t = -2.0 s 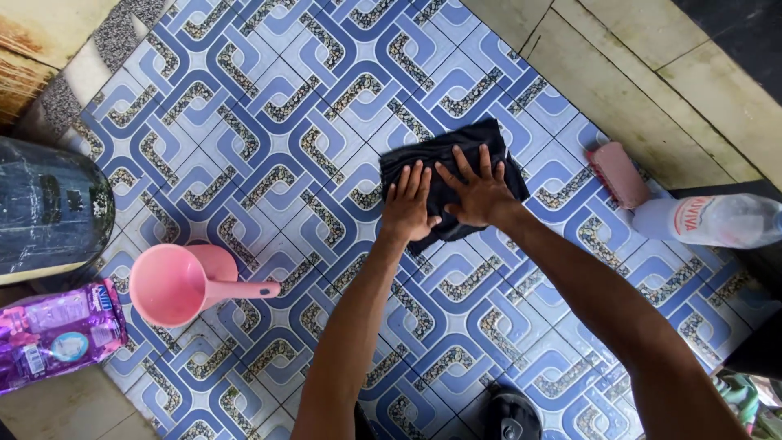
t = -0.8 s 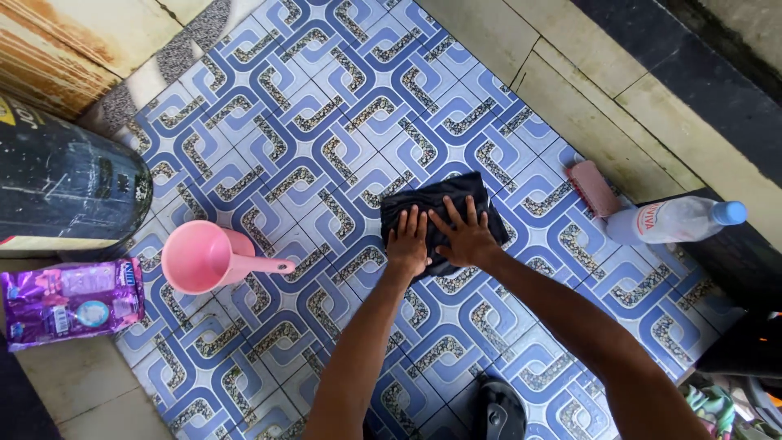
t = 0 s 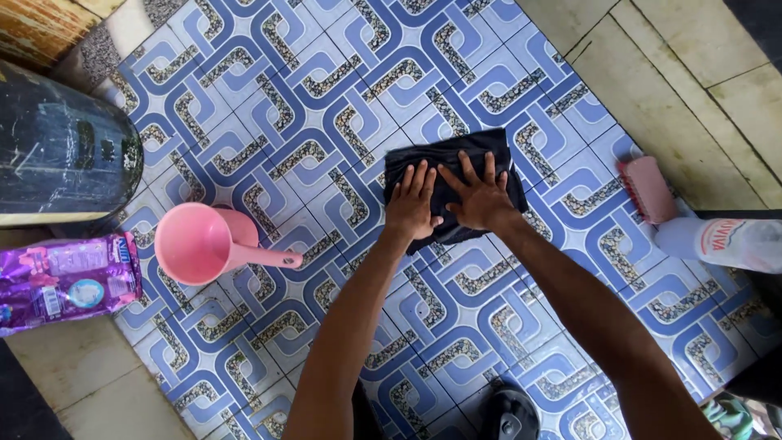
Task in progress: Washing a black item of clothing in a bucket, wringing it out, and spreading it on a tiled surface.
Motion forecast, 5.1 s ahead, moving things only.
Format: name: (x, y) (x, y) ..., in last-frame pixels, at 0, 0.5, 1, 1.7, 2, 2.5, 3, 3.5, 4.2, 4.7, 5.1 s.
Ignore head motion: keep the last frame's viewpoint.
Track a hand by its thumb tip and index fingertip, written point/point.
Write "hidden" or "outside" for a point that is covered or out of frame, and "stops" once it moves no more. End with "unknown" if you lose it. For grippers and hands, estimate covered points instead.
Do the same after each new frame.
black garment: (452, 186) (438, 116) (438, 171) (453, 271) (424, 208) (395, 117) (402, 146) (445, 256) (441, 190) (430, 116) (439, 150)
left hand: (441, 219)/(430, 167) (432, 147)/(420, 91) (431, 209)/(417, 155) (452, 308)/(428, 260) (423, 243)/(399, 193) (396, 155)/(374, 100) (401, 184)/(378, 130) (438, 292)/(424, 237) (433, 229)/(420, 172) (424, 157)/(410, 95) (435, 191)/(417, 133)
right hand: (447, 210)/(440, 168) (432, 134)/(425, 93) (434, 195)/(422, 157) (454, 295)/(437, 262) (422, 229)/(409, 195) (392, 138)/(382, 99) (399, 168)/(386, 131) (444, 284)/(435, 245) (435, 216)/(428, 177) (423, 139)/(417, 98) (434, 175)/(427, 136)

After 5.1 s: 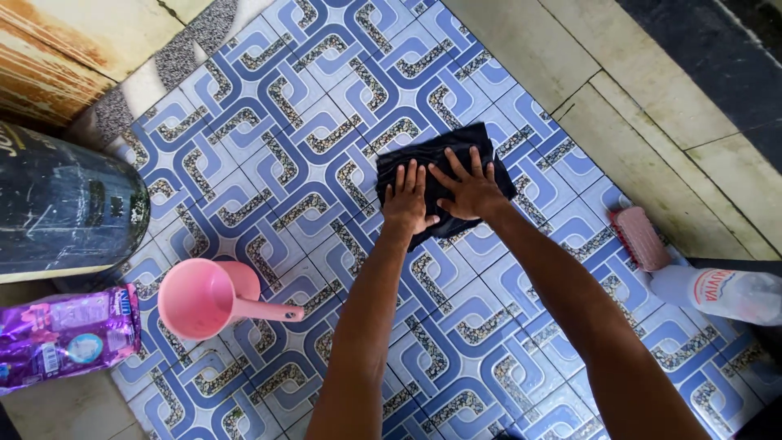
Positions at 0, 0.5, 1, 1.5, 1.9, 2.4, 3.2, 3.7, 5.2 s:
black garment: (442, 181) (476, 287) (492, 308) (510, 195) (515, 163) (519, 247) (546, 219) (546, 176) (437, 157)
left hand: (438, 220)/(420, 164) (468, 330)/(455, 271) (477, 353)/(475, 291) (495, 233)/(495, 169) (498, 199)/(500, 136) (500, 290)/(504, 226) (520, 259)/(537, 197) (523, 214)/(538, 148) (431, 199)/(414, 140)
right hand: (437, 205)/(431, 168) (471, 324)/(466, 280) (494, 339)/(488, 297) (504, 222)/(502, 177) (508, 184)/(510, 138) (513, 276)/(514, 232) (538, 247)/(547, 204) (538, 196)/(548, 154) (428, 180)/(424, 143)

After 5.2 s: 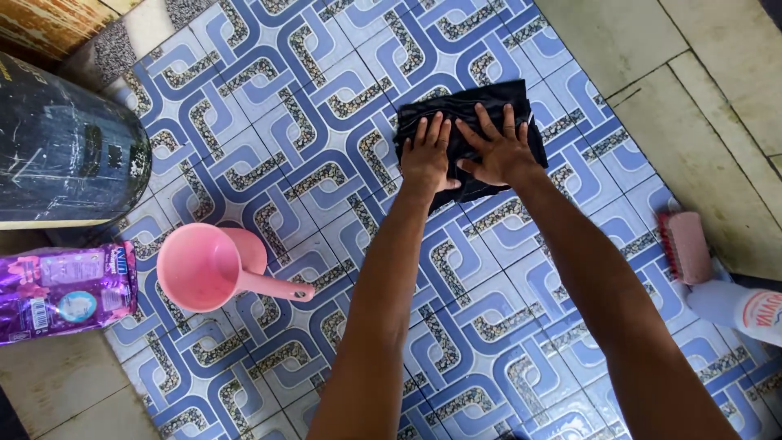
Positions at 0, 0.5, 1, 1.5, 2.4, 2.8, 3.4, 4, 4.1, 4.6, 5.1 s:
black garment: (470, 141) (452, 188) (419, 262) (421, 286) (427, 294) stops
clear plastic bottle with blue cap: (745, 310) (745, 310) (745, 310) (745, 310) outside outside (573, 209) (338, 198) (331, 200) (347, 202) (347, 202)
left hand: (459, 189)/(446, 119) (444, 239)/(430, 173) (413, 312)/(392, 252) (444, 288)/(421, 254) outside outside (566, 264)/(571, 172) (339, 233)/(314, 174) (333, 234)/(310, 180) (361, 252)/(334, 228) (592, 233)/(582, 190)
right hand: (457, 167)/(457, 124) (447, 220)/(439, 174) (418, 311)/(403, 266) (495, 313)/(490, 262) outside outside (563, 275)/(603, 211) (333, 246)/(339, 182) (328, 246)/(333, 182) (384, 257)/(394, 174) (654, 268)/(698, 209)

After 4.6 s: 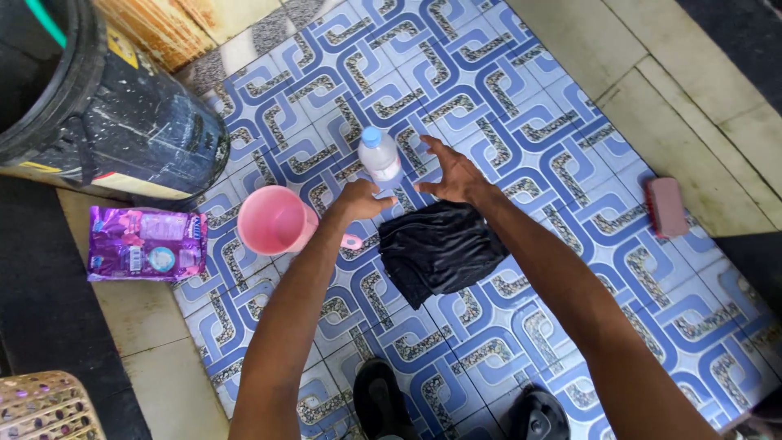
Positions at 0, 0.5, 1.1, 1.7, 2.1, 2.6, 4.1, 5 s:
pink scrub brush: (666, 207) (666, 207) (673, 193) (538, 163) (414, 191) (367, 200) (387, 196) (387, 196)
pink plastic water dipper: (276, 221) (276, 221) (276, 221) (276, 221) (276, 221) (276, 221) (172, 37) outside
left hand: (396, 203)/(374, 191) (567, 177)/(560, 150) (640, 221)/(654, 198) (497, 197)/(518, 162) (377, 214)/(373, 191) (271, 220)/(254, 205) (59, 72)/(49, 75) outside
right hand: (415, 192)/(422, 134) (612, 197)/(640, 153) (674, 218)/(714, 211) (564, 188)/(579, 159) (433, 210)/(433, 181) (372, 222)/(374, 199) (206, 96)/(216, 104) outside

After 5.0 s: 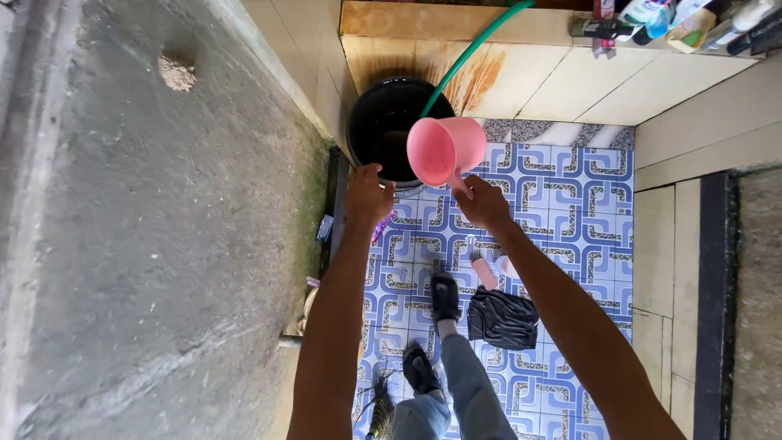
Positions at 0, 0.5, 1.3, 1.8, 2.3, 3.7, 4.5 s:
pink plastic water dipper: (445, 149) (411, 139) (396, 160) (428, 143) (558, 221) outside outside
left hand: (392, 184)/(378, 167) (381, 179)/(371, 152) (376, 175)/(365, 151) (393, 175)/(381, 142) (523, 243)/(529, 210) (698, 396)/(722, 372) (660, 415)/(681, 399)
right hand: (455, 192)/(460, 191) (422, 165)/(428, 163) (409, 173)/(413, 173) (452, 175)/(455, 183) (586, 279)/(583, 281) outside outside

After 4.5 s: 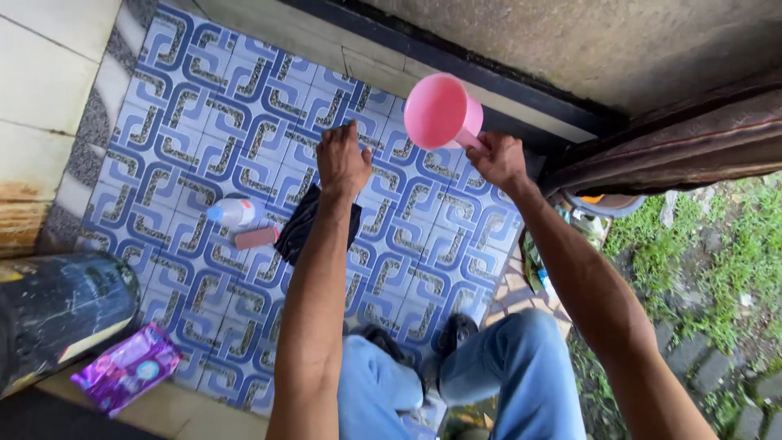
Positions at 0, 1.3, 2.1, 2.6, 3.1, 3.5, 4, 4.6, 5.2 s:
pink plastic water dipper: (442, 111) (488, 162) (551, 191) (499, 177) (426, 180) (342, 207) (257, 297) (217, 357) (215, 360)
left hand: (369, 151)/(352, 121) (435, 187)/(432, 171) (465, 211)/(472, 190) (443, 214)/(448, 189) (383, 206)/(368, 189) (340, 220)/(326, 208) (237, 295)/(251, 294) (227, 358)/(220, 362) (205, 318)/(187, 326)
right hand: (468, 154)/(475, 150) (503, 187)/(507, 176) (542, 201)/(544, 198) (496, 202)/(496, 195) (445, 200)/(443, 194) (382, 197)/(380, 186) (297, 264)/(296, 258) (255, 322)/(251, 315) (223, 258)/(211, 221)

